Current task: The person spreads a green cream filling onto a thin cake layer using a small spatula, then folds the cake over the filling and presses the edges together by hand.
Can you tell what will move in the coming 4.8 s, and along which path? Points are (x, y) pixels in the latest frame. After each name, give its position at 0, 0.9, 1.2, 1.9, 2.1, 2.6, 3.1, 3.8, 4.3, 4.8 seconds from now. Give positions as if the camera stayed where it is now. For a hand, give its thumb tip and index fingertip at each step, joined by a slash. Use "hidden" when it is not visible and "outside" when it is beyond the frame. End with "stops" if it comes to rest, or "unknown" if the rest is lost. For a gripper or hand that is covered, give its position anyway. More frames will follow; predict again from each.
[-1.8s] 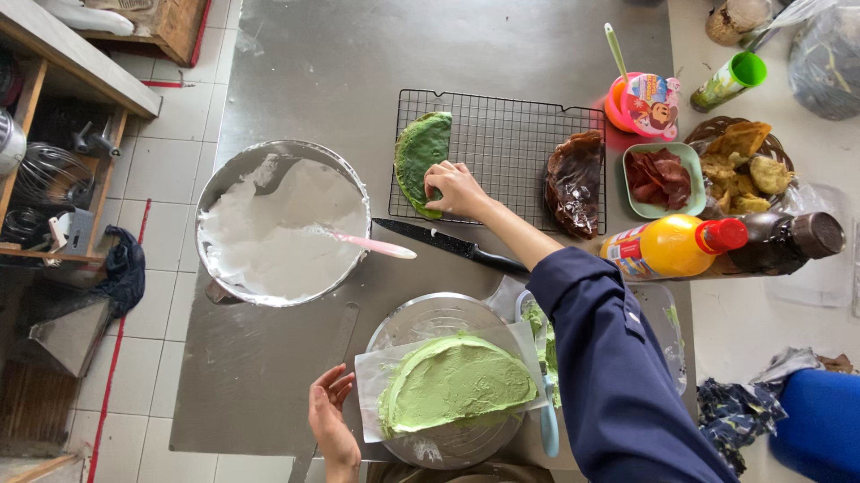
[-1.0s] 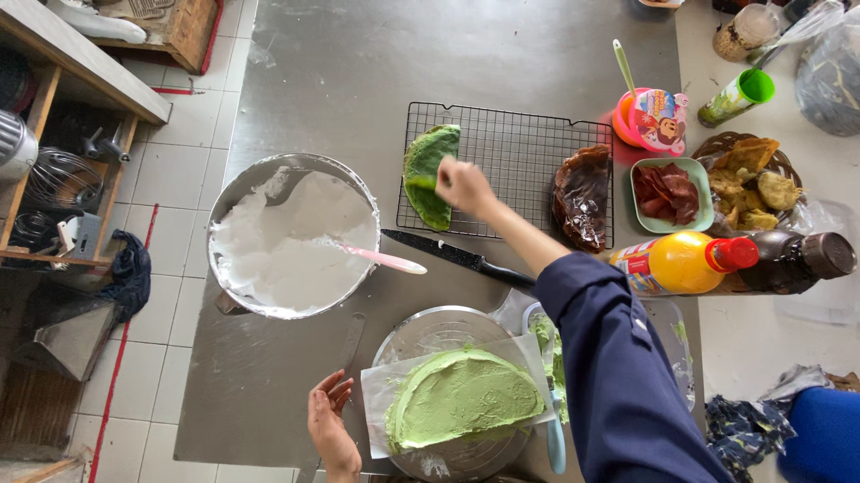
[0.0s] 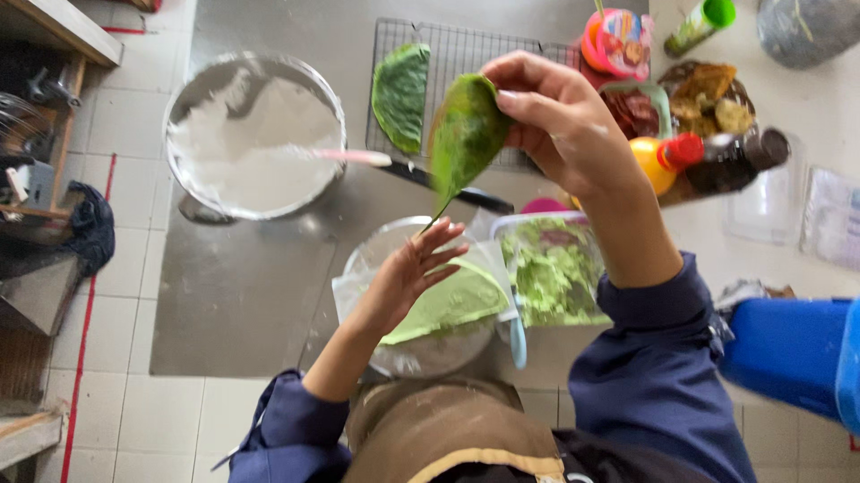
green half-round crepe: (468, 134) (448, 293) (486, 320) (416, 368) (464, 409) (435, 357) (416, 283) (419, 298) (422, 302) (423, 307)
green layered cake on parchment paper: (441, 301) (441, 301) (441, 301) (441, 301) (441, 301) (441, 301) (441, 301) (441, 301) (425, 313) (426, 313)
left hand: (414, 246)/(442, 222) (455, 333)/(466, 312) (461, 348)/(485, 330) (413, 394)/(420, 394) (458, 445)/(459, 438) (400, 381)/(409, 375) (378, 322)/(382, 313) (377, 318)/(363, 312) (384, 328)/(361, 322) (382, 326)/(357, 321)
right hand: (507, 92)/(489, 82) (484, 353)/(474, 335) (530, 304)/(485, 299) (481, 346)/(473, 338) (492, 385)/(451, 355) (487, 347)/(483, 341) (472, 267)/(470, 264) (461, 274)/(473, 258) (467, 288)/(490, 271) (479, 301)/(500, 289)

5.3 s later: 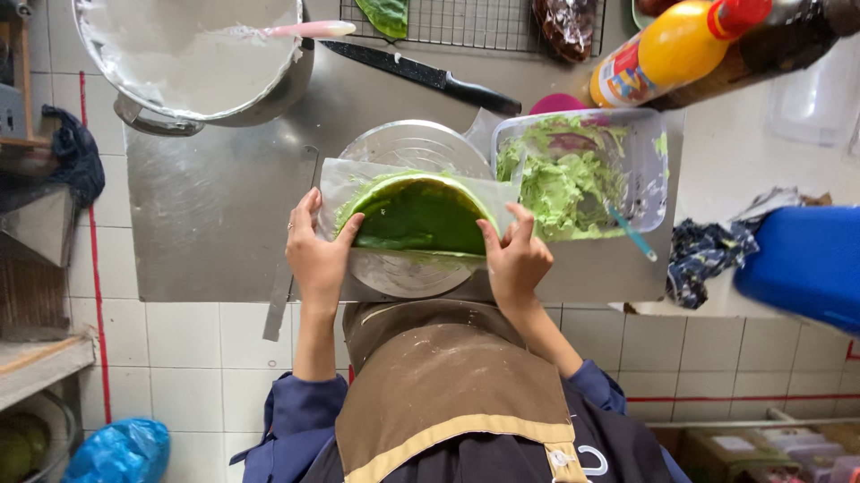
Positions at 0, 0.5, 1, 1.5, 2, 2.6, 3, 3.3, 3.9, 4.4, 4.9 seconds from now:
green layered cake on parchment paper: (418, 219) (410, 219) (400, 205) (398, 203) (414, 199) (424, 213) (432, 216) (440, 217) (444, 218) stops
teal-handled silicone spatula: (618, 219) (618, 219) (618, 219) (618, 219) (618, 219) (609, 209) (666, 236) (649, 244) (639, 238) (628, 215) (598, 220)
left hand: (360, 215)/(318, 190) (360, 228)/(312, 198) (413, 264)/(392, 213) (408, 223)/(401, 174) (414, 225)/(401, 174) (309, 221)/(329, 203) (308, 232)/(336, 211) (320, 243)/(346, 216) (328, 250)/(349, 224) stops
right hand: (479, 222)/(511, 207) (492, 204)/(525, 187) (421, 236)/(430, 193) (415, 215)/(421, 171) (433, 217)/(453, 174) (617, 221)/(637, 213) (696, 251)/(691, 239) (674, 252)/(671, 249) (647, 250)/(643, 244) (621, 239)/(624, 222) (601, 234)/(586, 237)

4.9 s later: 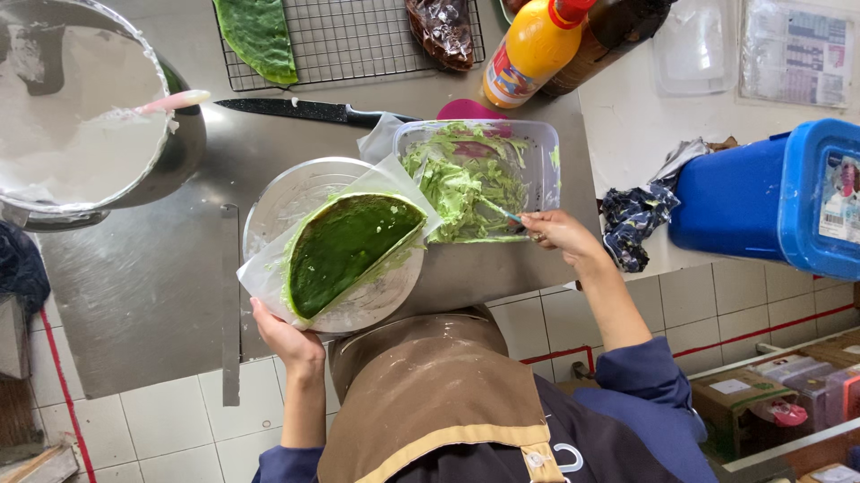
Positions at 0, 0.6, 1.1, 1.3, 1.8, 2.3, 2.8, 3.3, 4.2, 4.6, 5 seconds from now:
green layered cake on parchment paper: (349, 248) (352, 250) (345, 250) (348, 247) (347, 246) (344, 245) (341, 243) (332, 253) stops
round metal cake turntable: (333, 246) (337, 245) (336, 244) (334, 242) (333, 243) (330, 242) (327, 240) (318, 250) stops
teal-handled silicone spatula: (503, 212) (496, 221) (457, 223) (515, 202) (505, 207) stops
offset spatula with light blue handle: (434, 241) (434, 241) (434, 241) (434, 241) (434, 241) (434, 241) (421, 237) (465, 214) (443, 219) (396, 263) (386, 250)
left hand: (251, 301)/(270, 273) (259, 302)/(272, 282) (261, 301)/(277, 288) (261, 300)/(276, 290) (257, 297)/(272, 290) (253, 295)/(268, 286) (252, 291)/(265, 283) (238, 298)/(253, 290) (237, 300)/(252, 292) (242, 304)/(256, 298) (250, 312)/(263, 311)
right hand: (523, 220)/(511, 226) (509, 241)/(505, 234) (486, 226)/(481, 225) (532, 224)/(535, 219) (471, 248)/(483, 242) (493, 230)/(503, 232) (426, 247)/(441, 241) (490, 254)/(504, 221) (473, 264)/(465, 233) (443, 284)/(440, 269) (432, 269)/(431, 252)

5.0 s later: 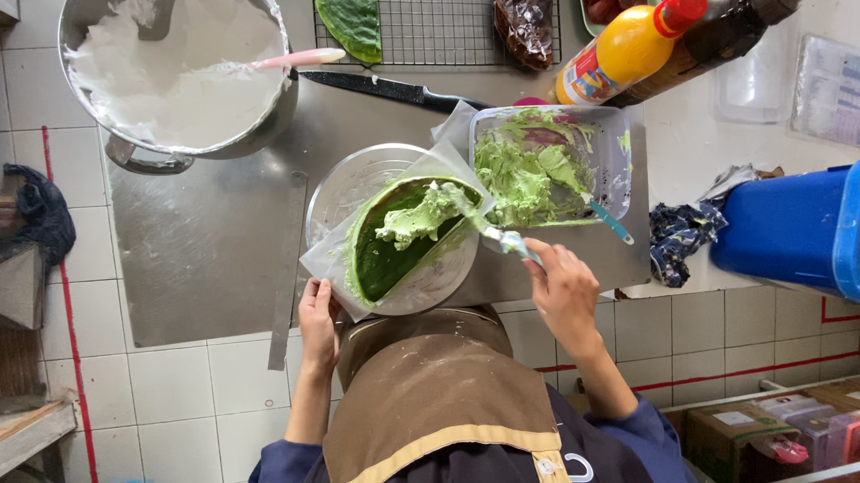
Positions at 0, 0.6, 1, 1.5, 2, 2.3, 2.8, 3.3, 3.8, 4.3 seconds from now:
offset spatula with light blue handle: (493, 233) (468, 241) (453, 251) (441, 269) (433, 277) (423, 286) (422, 285) (415, 294) (428, 272) (421, 281)
left hand: (324, 282)/(335, 282) (332, 284)/(334, 268) (330, 283)/(333, 268) (325, 275)/(330, 259) (326, 276)/(331, 261) (326, 277)/(332, 261) (326, 278)/(331, 260) (321, 269)/(328, 251) stops
right hand: (527, 258)/(529, 242) (501, 262)/(500, 243) (486, 271)/(485, 251) (475, 280)/(474, 269) (459, 297)/(457, 283) (453, 300)/(452, 283) (454, 303)/(452, 287) (446, 306)/(445, 297) (457, 298)/(452, 284) (453, 294)/(450, 277)

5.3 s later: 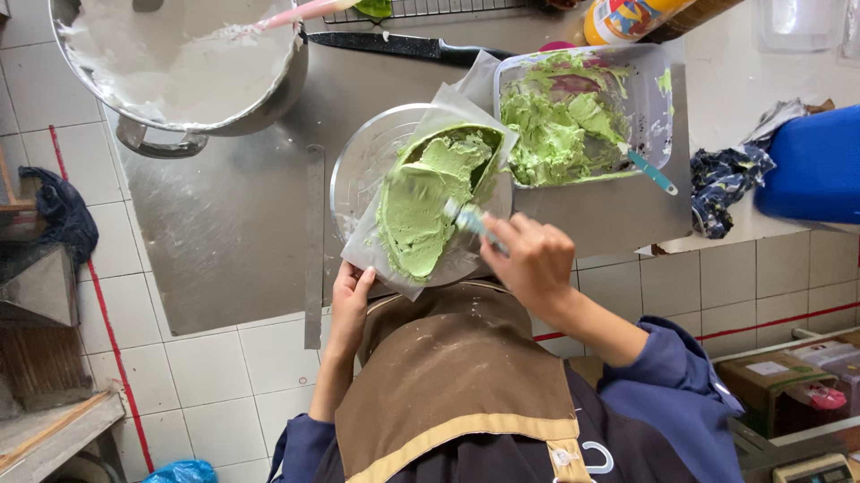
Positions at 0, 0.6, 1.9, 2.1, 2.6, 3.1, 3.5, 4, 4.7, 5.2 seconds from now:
offset spatula with light blue handle: (461, 213) (448, 251) (472, 188) (452, 203) (460, 183) (459, 186) (474, 166) (471, 169) (466, 170) (495, 194)
left hand: (370, 268)/(368, 246) (360, 261)/(361, 242) (386, 286)/(392, 283) (401, 292)/(408, 288) (387, 285)/(380, 274) (351, 256)/(356, 247) (357, 262)/(359, 254) (357, 261)/(360, 254) (343, 245)/(347, 230) (309, 238)/(326, 216)
right hand: (483, 237)/(484, 222) (482, 258)/(482, 249) (492, 222)/(494, 208) (481, 223)/(484, 209) (485, 211)/(487, 202) (486, 206)/(488, 191) (489, 199)/(495, 185) (499, 189)/(504, 181) (495, 187)/(502, 180) (514, 226)/(516, 215)

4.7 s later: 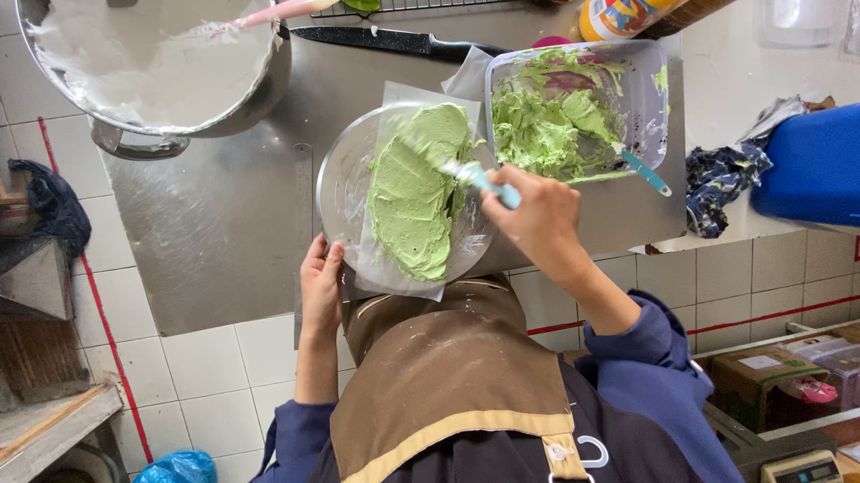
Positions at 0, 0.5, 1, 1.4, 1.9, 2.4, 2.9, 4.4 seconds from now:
offset spatula with light blue handle: (461, 170) (490, 194) (498, 200) (482, 222) (462, 228) (433, 249) (437, 239) (473, 227)
left hand: (337, 245)/(342, 229) (303, 239)/(320, 215) (298, 267)/(338, 236) (292, 262)/(333, 230) (290, 261)/(330, 219) (287, 247)/(321, 207) (291, 244)/(321, 206) (298, 236)/(322, 202)
right hand: (490, 188)/(497, 181) (510, 227)/(512, 215) (526, 221)/(532, 209) (510, 246)/(514, 234) (497, 244)/(502, 231) (474, 255)/(476, 242) (466, 254)/(469, 245) (496, 257)/(503, 244)

